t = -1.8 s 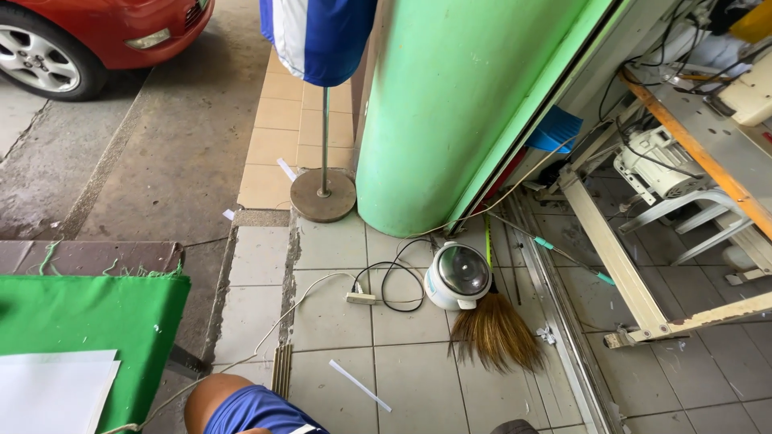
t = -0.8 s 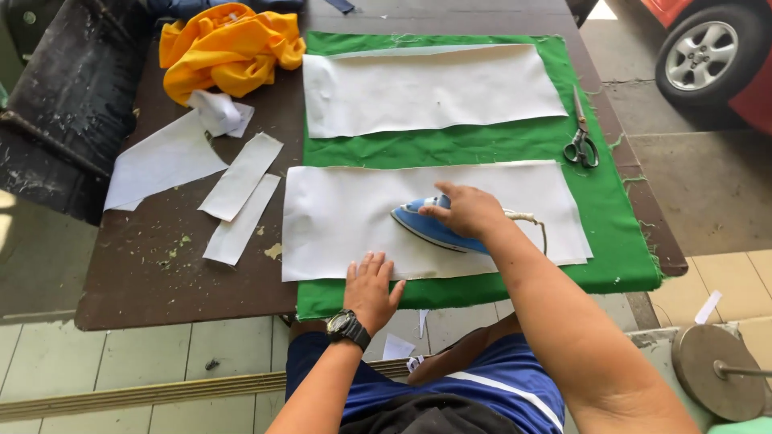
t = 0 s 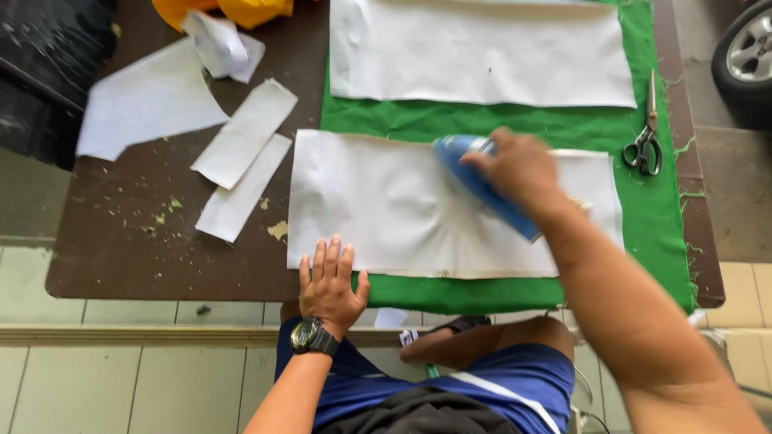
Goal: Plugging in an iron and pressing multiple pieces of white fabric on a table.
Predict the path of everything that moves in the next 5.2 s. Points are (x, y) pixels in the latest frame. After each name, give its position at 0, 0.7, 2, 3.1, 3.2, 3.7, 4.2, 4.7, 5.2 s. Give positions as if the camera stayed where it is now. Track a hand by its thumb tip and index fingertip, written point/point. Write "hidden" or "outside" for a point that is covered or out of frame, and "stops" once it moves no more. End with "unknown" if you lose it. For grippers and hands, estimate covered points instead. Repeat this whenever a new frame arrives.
blue and white clothes iron: (489, 187) (660, 276) (712, 352) (392, 270) (395, 295) (418, 248) (413, 240) (479, 299) (512, 345)
left hand: (364, 271)/(350, 246) (501, 237)/(488, 193) (442, 260)/(427, 216) (318, 238)/(293, 242) (316, 238)/(292, 242) (311, 238)/(293, 241) (311, 240)/(292, 240) (448, 327)/(439, 304) (519, 376)/(506, 368)
right hand: (472, 156)/(496, 146) (656, 226)/(675, 226) (705, 308)/(726, 307) (367, 255)/(377, 229) (371, 282)/(378, 253) (396, 247)/(410, 219) (399, 237)/(407, 208) (500, 284)/(495, 252) (528, 351)/(535, 317)

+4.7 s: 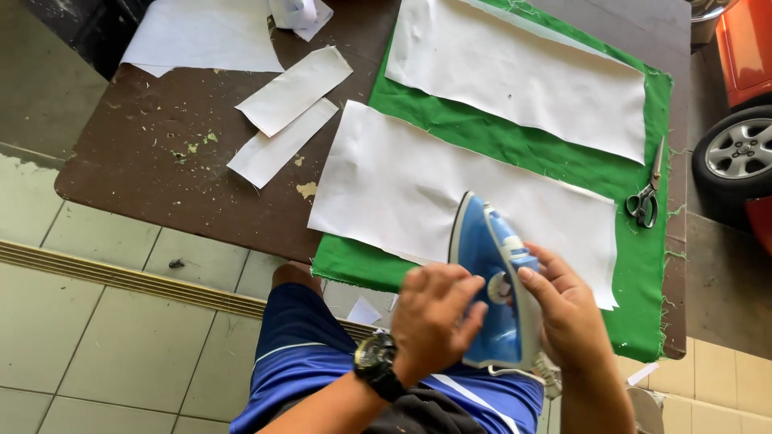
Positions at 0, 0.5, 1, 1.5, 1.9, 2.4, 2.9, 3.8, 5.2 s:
blue and white clothes iron: (495, 287) (514, 344) (507, 234) (417, 197) (431, 159) (409, 226) (413, 161) (410, 181) (480, 169)
left hand: (477, 298)/(473, 275) (526, 360)/(512, 352) (438, 267)/(436, 233) (398, 242)/(367, 210) (396, 244)/(366, 210) (345, 222)/(304, 197) (334, 219)/(301, 195) (337, 224)/(334, 206) (425, 218)/(403, 184)
right hand: (527, 271)/(522, 245) (532, 342)/(540, 315) (497, 237)/(524, 207) (400, 178)/(418, 162) (413, 137)/(432, 123) (395, 212)/(410, 191) (390, 144)/(415, 127) (387, 164)/(410, 148) (465, 146)/(484, 133)

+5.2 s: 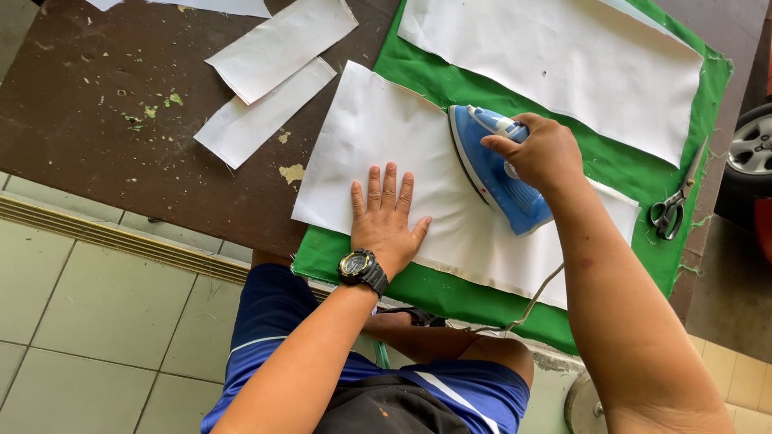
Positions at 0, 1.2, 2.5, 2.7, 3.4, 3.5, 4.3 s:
blue and white clothes iron: (499, 169) (546, 196) (478, 241) (441, 242) (523, 263) (556, 284) outside
long white fabric piece: (461, 193) (461, 193) (473, 192) (474, 192) (477, 196) (476, 196) (456, 202)
left hand: (429, 219)/(407, 175) (466, 245)/(455, 193) (322, 180)/(318, 177) (320, 180)/(316, 178) (319, 181)/(316, 180) (321, 181)/(317, 179) (323, 187)/(314, 183)
right hand: (486, 140)/(511, 124) (539, 171)/(560, 155) (468, 217)/(490, 198) (425, 223)/(448, 202) (517, 235)/(539, 226) (549, 254)/(572, 246) outside/(716, 388)

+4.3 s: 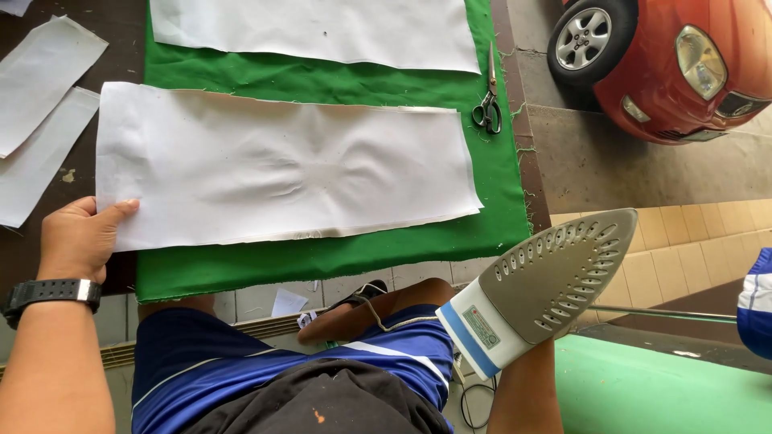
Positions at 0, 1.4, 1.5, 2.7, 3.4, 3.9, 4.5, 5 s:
blue and white clothes iron: (537, 289) (427, 144) (428, 142) (460, 155) (466, 184) (474, 151) (456, 224) (526, 217)
left hand: (137, 203)/(129, 204) (351, 202)/(331, 166) (351, 201)/(329, 165) (317, 217)/(283, 180) (315, 217)/(284, 188) (314, 214)/(282, 186) (302, 214)/(266, 187) (162, 197)/(137, 202)
right hand: (577, 251)/(540, 219) (409, 112)/(434, 108) (410, 113)/(436, 109) (447, 123)/(469, 121) (455, 158)/(475, 155) (457, 121)/(480, 118) (445, 213)/(458, 196) (523, 207)/(526, 192)

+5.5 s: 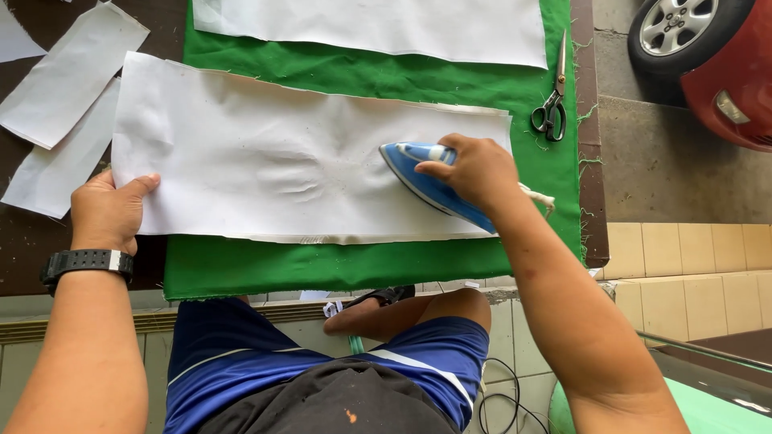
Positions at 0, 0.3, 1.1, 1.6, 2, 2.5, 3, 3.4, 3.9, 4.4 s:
blue and white clothes iron: (444, 183) (478, 206) (571, 284) (439, 207) (444, 156) (456, 184) (468, 196) (463, 142) (467, 146) (478, 208)
left hand: (156, 178)/(150, 172) (155, 176)/(146, 171) (142, 174)/(137, 176) (425, 279)/(416, 227) (403, 256)/(414, 228) (402, 254)/(413, 229) stops
right hand: (420, 167)/(442, 151) (457, 195)/(477, 179) (547, 255)/(569, 242) (419, 194)/(444, 177) (426, 145)/(449, 129) (440, 186)/(456, 164) (430, 201)/(463, 179) (427, 143)/(462, 122) (429, 142)/(465, 128) (443, 215)/(474, 193)

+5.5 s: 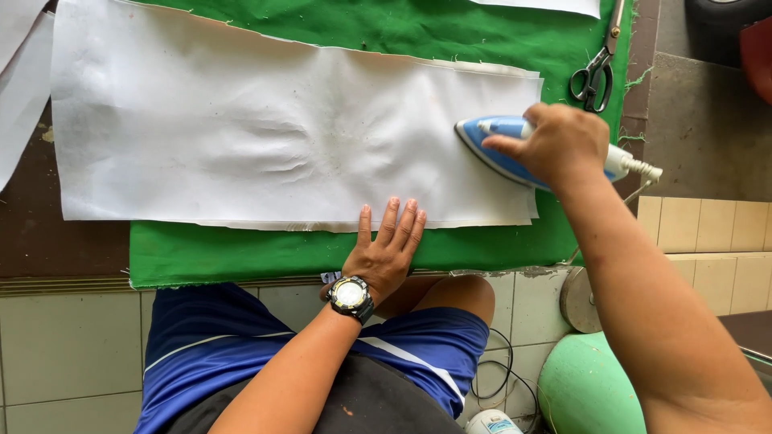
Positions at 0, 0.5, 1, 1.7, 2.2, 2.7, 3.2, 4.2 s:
blue and white clothes iron: (532, 151) (529, 241) (437, 170) (431, 146) (423, 223) (373, 219) (310, 209) (248, 206)
long white fabric piece: (299, 128) (299, 128) (299, 128) (299, 128) (299, 128) (299, 128) (322, 136) (315, 136)
left hand: (404, 241)/(424, 213) (396, 262)/(413, 220) (366, 254)/(369, 221) (362, 250)/(367, 221) (311, 246)/(279, 210) (151, 191)/(44, 177) (110, 182)/(99, 178) (91, 185)/(88, 178)
right hand: (487, 146)/(528, 125) (478, 238)/(521, 217) (386, 178)/(434, 156) (384, 149)/(430, 122) (375, 233)/(417, 210) (318, 229)/(360, 204) (235, 222)/(286, 197) (174, 216)/(228, 186)

